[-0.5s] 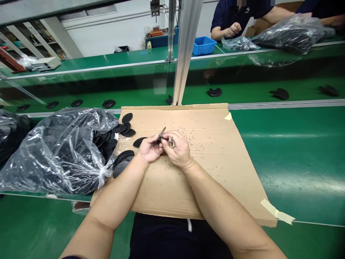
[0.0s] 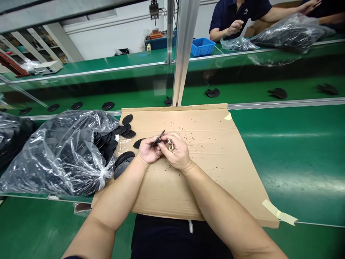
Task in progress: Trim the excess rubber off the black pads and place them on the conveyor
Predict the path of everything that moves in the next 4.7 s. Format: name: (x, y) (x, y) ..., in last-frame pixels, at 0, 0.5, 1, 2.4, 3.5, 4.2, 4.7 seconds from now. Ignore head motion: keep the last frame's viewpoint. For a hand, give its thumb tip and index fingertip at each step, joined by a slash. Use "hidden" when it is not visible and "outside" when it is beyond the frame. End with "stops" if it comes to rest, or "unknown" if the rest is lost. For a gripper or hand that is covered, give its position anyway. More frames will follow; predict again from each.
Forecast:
cutting pliers with cream handles: (170, 145) (176, 144) (177, 144) (181, 140) (169, 138) (166, 140) (166, 140)
black curved rubber pad: (158, 139) (157, 141) (157, 142) (128, 104) stops
black curved rubber pad: (168, 101) (168, 101) (168, 101) (164, 103) (147, 135) stops
left hand: (159, 136)/(163, 136) (161, 144)/(156, 139) (163, 146)/(159, 142) (168, 104)/(160, 98) (151, 132)/(146, 125) (151, 132)/(147, 125) (152, 132)/(149, 126)
right hand: (161, 144)/(160, 139) (168, 139)/(167, 139) (169, 140)/(170, 138) (177, 131)/(173, 130) (165, 141)/(166, 129) (163, 143)/(163, 133) (167, 143)/(164, 132)

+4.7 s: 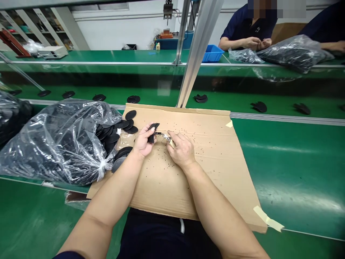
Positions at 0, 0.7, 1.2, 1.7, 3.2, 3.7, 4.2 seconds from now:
cutting pliers with cream handles: (169, 139) (169, 138) (171, 138) (165, 143) (189, 133) (136, 139) (168, 120)
black curved rubber pad: (153, 132) (154, 132) (155, 128) (155, 134) (169, 137) hidden hidden
flat black oval piece: (142, 141) (142, 141) (142, 141) (142, 141) (142, 141) (140, 141) (157, 121)
left hand: (156, 129)/(153, 124) (156, 129)/(153, 125) (154, 126)/(151, 128) (156, 127)/(159, 127) (167, 132)/(162, 131) unknown
right hand: (169, 142)/(167, 132) (171, 143)/(167, 132) (168, 142)/(167, 132) (164, 147)/(162, 136) (177, 135)/(178, 128) (142, 142)/(139, 141) (157, 120)/(160, 120)

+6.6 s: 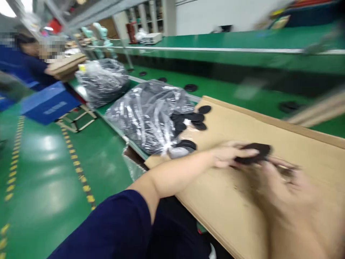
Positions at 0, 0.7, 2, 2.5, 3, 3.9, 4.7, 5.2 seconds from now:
cutting pliers with cream handles: (286, 171) (267, 175) (285, 170) (285, 167) (285, 165) (271, 162) (263, 162) (267, 165)
black curved rubber pad: (253, 153) (233, 154) (220, 91) stops
black curved rubber pad: (289, 107) (289, 107) hidden hidden (283, 152) (258, 145) (256, 146) (255, 147)
left hand: (263, 154)/(261, 151) (261, 155)/(257, 158) (278, 101)/(266, 91) unknown
right hand: (260, 167)/(263, 160) (262, 167)/(253, 162) (277, 163)/(277, 158) unknown

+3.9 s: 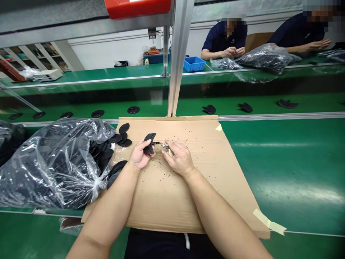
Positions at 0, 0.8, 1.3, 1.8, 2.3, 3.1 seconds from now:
cutting pliers with cream handles: (165, 147) (165, 148) (167, 149) (162, 156) (161, 158) (165, 153)
black curved rubber pad: (149, 142) (150, 143) (151, 144) (151, 150) (152, 151) (149, 148)
left hand: (152, 141)/(150, 139) (151, 141)/(150, 143) (151, 137)/(150, 136) (155, 140)/(156, 140) (155, 141)/(157, 142) (152, 139)/(155, 139)
right hand: (164, 151)/(164, 141) (168, 152)/(162, 144) (165, 153)/(163, 144) (160, 160)/(156, 151) (161, 161)/(156, 156) (162, 156)/(158, 150)

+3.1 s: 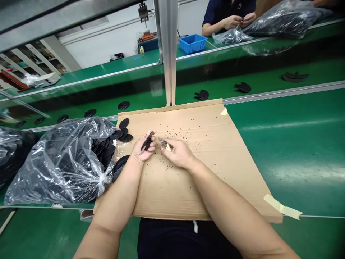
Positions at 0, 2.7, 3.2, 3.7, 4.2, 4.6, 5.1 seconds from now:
cutting pliers with cream handles: (166, 145) hidden (173, 135) (173, 136) (173, 141) (169, 143) (167, 143)
black curved rubber pad: (148, 141) (177, 129) (165, 135) (163, 135) (163, 137) (160, 136) (163, 138)
flat black oval piece: (124, 124) (155, 133) (153, 133) (152, 134) hidden hidden hidden
left hand: (151, 132)/(155, 132) (158, 135)/(160, 130) (159, 136)/(157, 129) (158, 135)/(157, 130) (160, 139)/(159, 135) (157, 135)/(157, 133) (156, 133)/(161, 136)

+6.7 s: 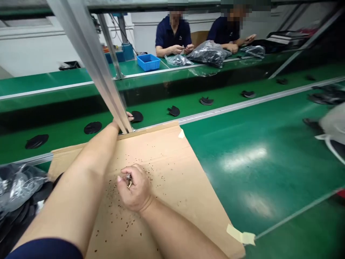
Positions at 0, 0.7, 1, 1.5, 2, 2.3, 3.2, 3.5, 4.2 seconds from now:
cutting pliers with cream handles: (129, 180) (126, 186) (127, 185) (128, 186) (123, 183) (119, 183) (118, 182) (119, 182) (123, 185)
black curved rubber pad: (136, 117) (103, 198) (104, 197) (99, 219) (76, 192) (73, 197) (77, 200) (77, 200) (78, 193)
left hand: (136, 118)/(133, 117) (108, 194)/(101, 185) (112, 190)/(107, 182) (109, 199)/(109, 190) (92, 181)/(91, 181) (91, 184)/(87, 183) (94, 185)/(91, 186) (94, 185)/(91, 185) (87, 180)/(87, 176)
right hand: (120, 180)/(121, 175) (106, 195)/(115, 175) (111, 192)/(115, 178) (114, 191)/(117, 181) (109, 189)/(116, 172) (109, 191)/(114, 170) (120, 187)/(116, 175) (123, 187)/(116, 175) (110, 196)/(120, 169)

